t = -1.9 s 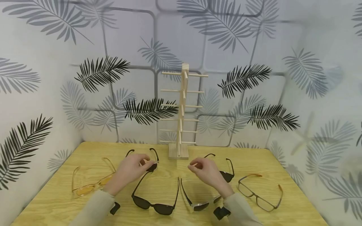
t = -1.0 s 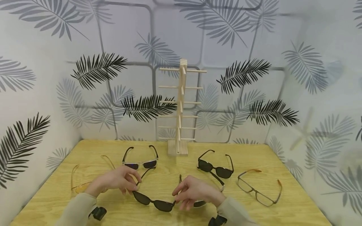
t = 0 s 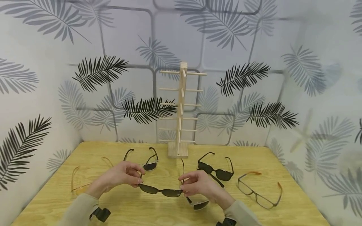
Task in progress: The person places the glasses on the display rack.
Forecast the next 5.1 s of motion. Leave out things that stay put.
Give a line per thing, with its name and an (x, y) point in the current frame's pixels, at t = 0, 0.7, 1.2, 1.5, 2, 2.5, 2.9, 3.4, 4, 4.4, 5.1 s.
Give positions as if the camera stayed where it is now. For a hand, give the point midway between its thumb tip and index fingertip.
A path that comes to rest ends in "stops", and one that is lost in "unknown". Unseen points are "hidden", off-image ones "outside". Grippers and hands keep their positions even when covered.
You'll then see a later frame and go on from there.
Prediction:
black-framed sunglasses: (160, 191) (167, 179) (171, 172) (173, 168) (175, 163) (177, 156) (178, 153) stops
left hand: (147, 172) (152, 164) (156, 157) (157, 155) (160, 151) (163, 146) stops
right hand: (181, 177) (188, 165) (192, 159) (193, 156) (194, 152) (196, 146) (195, 143) (195, 142) (195, 142) (195, 143) (199, 145)

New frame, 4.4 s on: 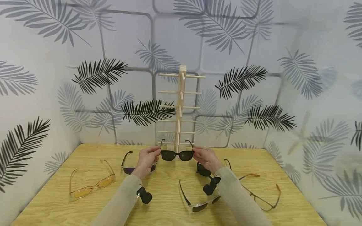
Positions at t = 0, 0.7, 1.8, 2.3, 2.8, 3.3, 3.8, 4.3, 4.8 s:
silver sunglasses with gray-brown lenses: (210, 202) (210, 202) (210, 202) (210, 202) (209, 203) (203, 204) (192, 197) (188, 194) (183, 186)
left hand: (163, 145) (162, 146) (180, 171) (183, 184) (185, 189) (182, 188) (173, 180) (170, 179) (168, 171)
right hand: (194, 145) (198, 147) (213, 172) (220, 178) (219, 181) (215, 184) (207, 180) (203, 176) (200, 170)

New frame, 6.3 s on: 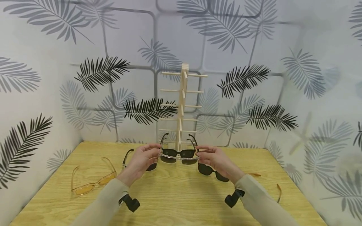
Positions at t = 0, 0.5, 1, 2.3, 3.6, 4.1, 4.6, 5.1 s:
silver sunglasses with gray-brown lenses: (179, 159) (180, 155) (179, 152) (180, 143) stops
left hand: (164, 145) (165, 142) (164, 139) (165, 133) (164, 134) (163, 136) (158, 141) (146, 143)
right hand: (197, 148) (198, 144) (198, 141) (197, 134) (198, 136) (198, 136) (191, 142) (180, 152)

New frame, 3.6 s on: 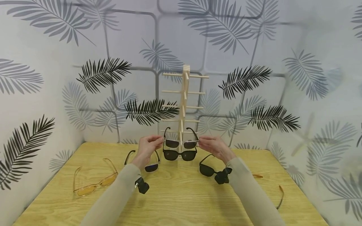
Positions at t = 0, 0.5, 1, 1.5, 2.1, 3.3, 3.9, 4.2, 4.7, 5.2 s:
left hand: (166, 135) (165, 137) (160, 142) (148, 144) (135, 150) (132, 158) (132, 157) (131, 158) (130, 153) (129, 151)
right hand: (200, 137) (199, 137) (193, 143) (181, 153) (170, 160) (162, 159) (163, 159) (163, 159) (164, 155) (166, 149)

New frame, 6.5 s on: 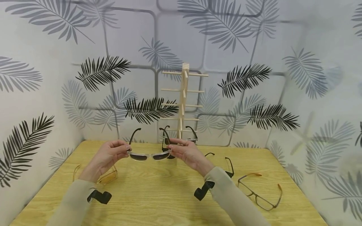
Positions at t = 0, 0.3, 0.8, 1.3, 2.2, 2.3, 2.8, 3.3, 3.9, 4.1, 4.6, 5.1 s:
silver sunglasses with blue lenses: (150, 156) (152, 154) (158, 152) (167, 147) (176, 141) (178, 141) (180, 133) (180, 131) stops
left hand: (134, 144) (137, 142) (143, 140) (151, 134) (160, 129) (160, 129) (164, 125) (165, 122) stops
right hand: (173, 140) (175, 138) (181, 136) (189, 133) (197, 129) (196, 129) (199, 124) (199, 122) stops

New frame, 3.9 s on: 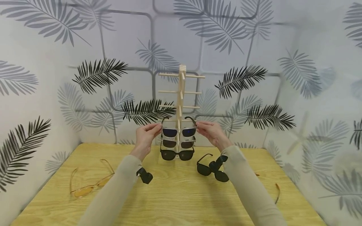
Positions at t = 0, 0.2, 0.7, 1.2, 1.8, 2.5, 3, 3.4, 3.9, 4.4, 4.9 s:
left hand: (164, 123) (164, 123) (163, 122) (164, 123) (161, 123) (155, 133) (145, 144) (134, 150) (112, 158) (99, 166) (86, 176)
right hand: (197, 122) (196, 122) (196, 122) (197, 122) (196, 122) (184, 133) (173, 142) (165, 150) (154, 159) (142, 164) (132, 169)

